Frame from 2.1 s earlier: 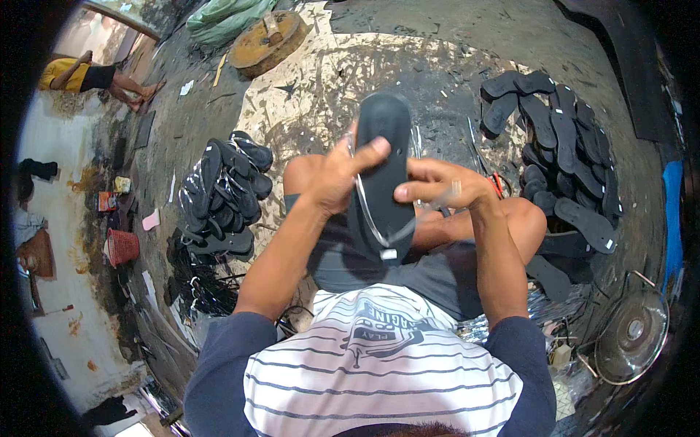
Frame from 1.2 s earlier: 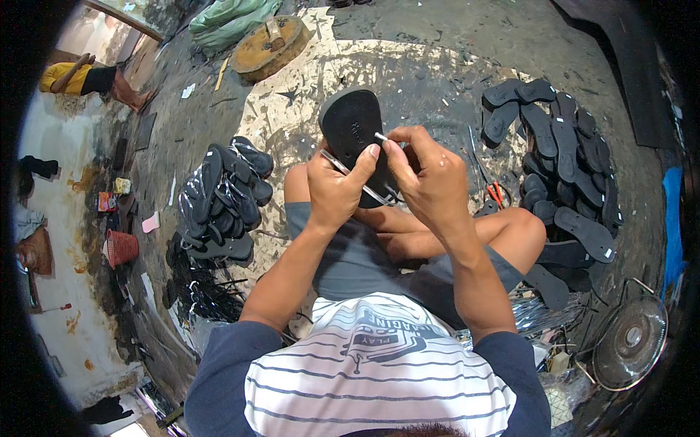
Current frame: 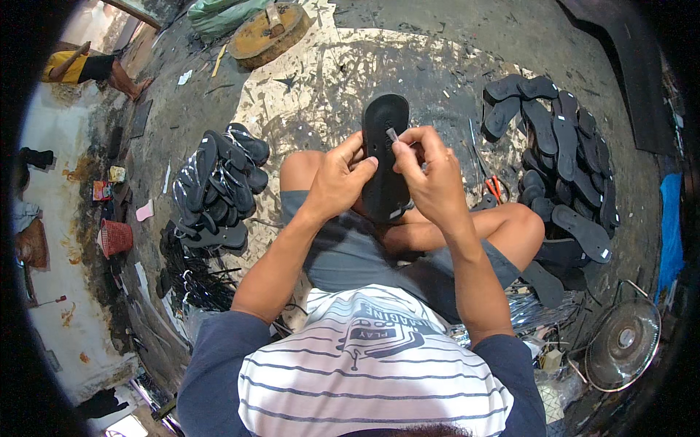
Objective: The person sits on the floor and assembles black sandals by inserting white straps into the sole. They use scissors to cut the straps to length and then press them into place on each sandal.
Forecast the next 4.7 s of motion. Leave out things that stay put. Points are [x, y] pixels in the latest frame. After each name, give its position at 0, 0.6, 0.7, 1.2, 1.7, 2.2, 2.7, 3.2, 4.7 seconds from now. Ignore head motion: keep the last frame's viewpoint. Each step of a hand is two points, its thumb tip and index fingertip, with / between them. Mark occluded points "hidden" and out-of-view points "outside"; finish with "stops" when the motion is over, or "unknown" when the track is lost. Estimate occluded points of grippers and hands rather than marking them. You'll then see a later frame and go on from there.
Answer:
black sandal sole: [385, 156] [380, 131] [370, 130] [356, 157] [250, 135] [228, 153] stops
black sandal sole: [500, 117] [500, 117] [500, 117] [500, 117] [500, 117] [500, 117] [501, 110] [314, 144] [316, 226]
silver sandal strap: [402, 164] [392, 151] [387, 151] [390, 148] [261, 109] hidden hidden hidden hidden
left hand: [382, 164]/[385, 134] [377, 153]/[366, 125] [363, 142]/[359, 122] [333, 179]/[319, 152] [224, 164]/[228, 152] [217, 178]/[209, 168] [316, 155]/[308, 152] [298, 118]/[291, 111] [357, 114]/[362, 93]
right hand: [396, 149]/[399, 147] [384, 150]/[390, 142] [376, 150]/[380, 134] [408, 151]/[410, 147] [388, 157]/[392, 141] [493, 119]/[507, 121] [482, 119]/[508, 127] [377, 147]/[383, 143] [386, 131]/[377, 107]

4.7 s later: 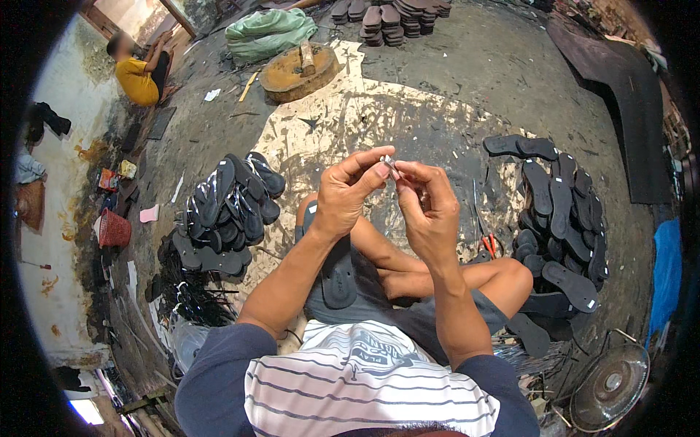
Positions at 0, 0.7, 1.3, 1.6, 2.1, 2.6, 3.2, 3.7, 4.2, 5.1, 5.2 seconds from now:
black sandal sole: [334, 260] [330, 255] [378, 208] [380, 202] [390, 198] [394, 192] [405, 180] [403, 183] stops
silver sandal strap: [388, 164] [396, 201] [383, 197] [384, 198] hidden hidden hidden hidden hidden [398, 172] [395, 171]
left hand: [383, 169]/[389, 150] [320, 216]/[311, 187] [368, 198]/[371, 189] [372, 203]/[372, 190] [385, 211]/[387, 175] [386, 202]/[389, 164] [396, 188]/[398, 148] [395, 192]/[399, 154] [398, 193]/[406, 150] [392, 171]/[396, 153] [388, 169]/[391, 153]
right hand: [404, 186]/[401, 165] [395, 205]/[396, 201] [389, 204]/[393, 200] [392, 208]/[398, 199] [389, 195]/[397, 190] [396, 188]/[406, 186] [403, 175]/[410, 172] [401, 176]/[409, 176] [404, 179]/[412, 179] [418, 192]/[425, 180] [418, 192]/[425, 178]

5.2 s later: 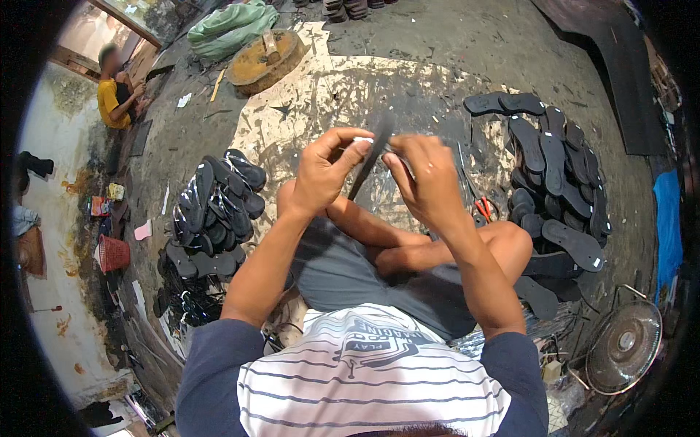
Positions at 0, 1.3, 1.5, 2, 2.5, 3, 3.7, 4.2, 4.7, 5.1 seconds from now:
black sandal sole: [371, 156] [340, 154] [363, 165] [370, 157] [359, 164] [379, 179] [376, 167] [378, 166] [345, 180] [332, 192]
silver sandal strap: [363, 141] [384, 181] [397, 213] [384, 208] [368, 211] [386, 184] [390, 186] [393, 175] [380, 175] [372, 170]
left hand: [355, 140]/[358, 123] [335, 128]/[344, 118] [368, 150]/[372, 142] [377, 171]/[371, 160] [371, 182]/[345, 138] [375, 185]/[377, 165] [370, 184]/[368, 155] [367, 174]/[363, 150] [321, 192]/[324, 177] [305, 196]/[301, 180]
right hand: [390, 160]/[397, 144] [416, 170]/[431, 161] [429, 140]/[435, 135] [386, 163]/[394, 157] [369, 187]/[372, 176] [380, 183]/[390, 180] [377, 178]/[380, 173] [381, 175]/[387, 160] [401, 180]/[398, 172] [394, 162]/[399, 164]

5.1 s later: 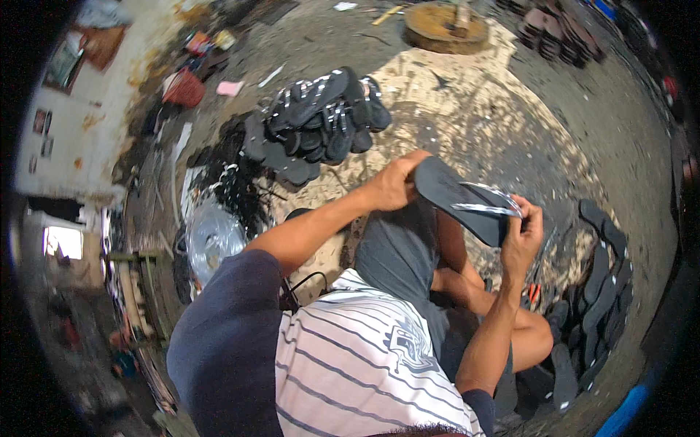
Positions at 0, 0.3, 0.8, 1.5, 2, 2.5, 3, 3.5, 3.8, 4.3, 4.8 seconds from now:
black sandal sole: [465, 201] [414, 136] [360, 109] hidden hidden hidden [354, 105] stops
silver sandal strap: [498, 205] [446, 126] hidden hidden hidden hidden hidden hidden hidden hidden hidden
bundle of silver straps: hidden hidden hidden [446, 390] [438, 423] [551, 401] [538, 208] [540, 212] [534, 230] [539, 248] [577, 223]
bundle of silver straps: hidden hidden hidden hidden hidden hidden [544, 196] [544, 196] [544, 196] [543, 205] [552, 223]
left hand: [431, 181]/[432, 163] [366, 121]/[372, 115] [386, 119]/[386, 117] [433, 143]/[432, 147] [431, 142]/[430, 148] [437, 159]/[435, 157] [475, 205]/[477, 196] [478, 205]/[479, 198] [515, 222]/[516, 220] [509, 213]/[510, 216] [570, 181]/[569, 192]
right hand: [514, 212]/[518, 217] [497, 192]/[505, 179] [562, 357]/[565, 350] [464, 398]/[459, 406] outside/[475, 431] [597, 415]/[608, 399] [526, 225]/[530, 232] [530, 212]/[535, 220] [548, 214]/[543, 216] [547, 233]/[543, 234] [558, 234]/[548, 229]

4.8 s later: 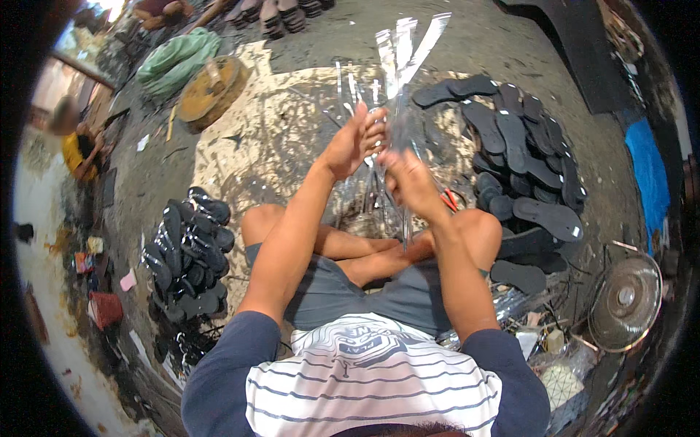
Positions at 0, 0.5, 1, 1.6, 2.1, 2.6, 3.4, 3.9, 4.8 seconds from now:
bundle of silver straps: [399, 126] [341, 135] [304, 125] [331, 155] [309, 155] [247, 141] [249, 147] [292, 193] [300, 173]
orange-handled scissors: [446, 197] [446, 197] [446, 197] [446, 197] [446, 197] [446, 197] [446, 197] [446, 197] [354, 197]
left hand: [355, 108]/[376, 110] [350, 131]/[355, 132] [312, 107]/[335, 96] [347, 146]/[361, 167] [315, 159]/[319, 165] [232, 135]/[248, 132] [171, 113]/[207, 119] [264, 152]/[271, 140] [268, 142]/[311, 154]
right hand: [387, 155]/[380, 159] [395, 73]/[394, 57] [398, 71]/[391, 67] [349, 110]/[338, 90] [420, 68]/[415, 63] [400, 132]/[398, 129] [319, 160]/[321, 143] [367, 194]/[371, 195] [360, 204]/[347, 215]

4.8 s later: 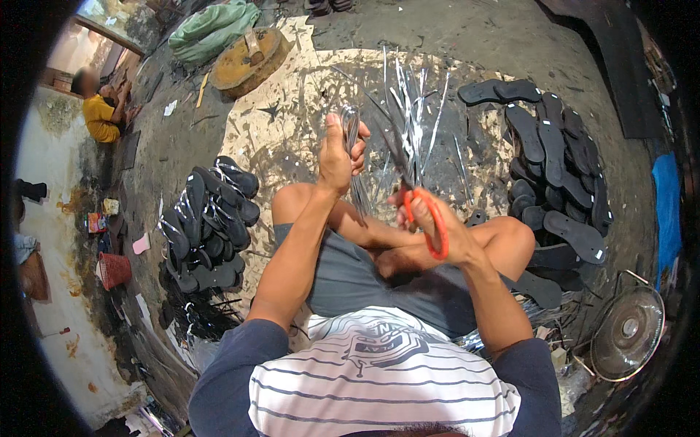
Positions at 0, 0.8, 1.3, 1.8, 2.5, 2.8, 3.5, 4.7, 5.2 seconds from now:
bundle of silver straps: [353, 153] [397, 167] [376, 139] [364, 177] stops
bundle of silver straps: [410, 120] [410, 120] [410, 120] [410, 120] [429, 139] [466, 151] [415, 90] [476, 160] [477, 189]
orange-handled scissors: [411, 188] [426, 197] [439, 164] [487, 167] stops
left hand: [325, 116]/[367, 135] [391, 151]/[402, 164] [370, 117]/[375, 129] [387, 149]/[375, 130] [421, 138]/[423, 147] [404, 138]/[405, 142] [421, 19]/[424, 21] [443, 112]/[464, 127] [450, 119]/[459, 136]
right hand: [417, 196]/[396, 204] [428, 189]/[402, 221] [443, 147]/[427, 176] [432, 155]/[448, 156] [420, 150]/[417, 153] [451, 141]/[449, 148] [397, 159]/[399, 159] [479, 100]/[470, 83] [462, 108]/[450, 65]

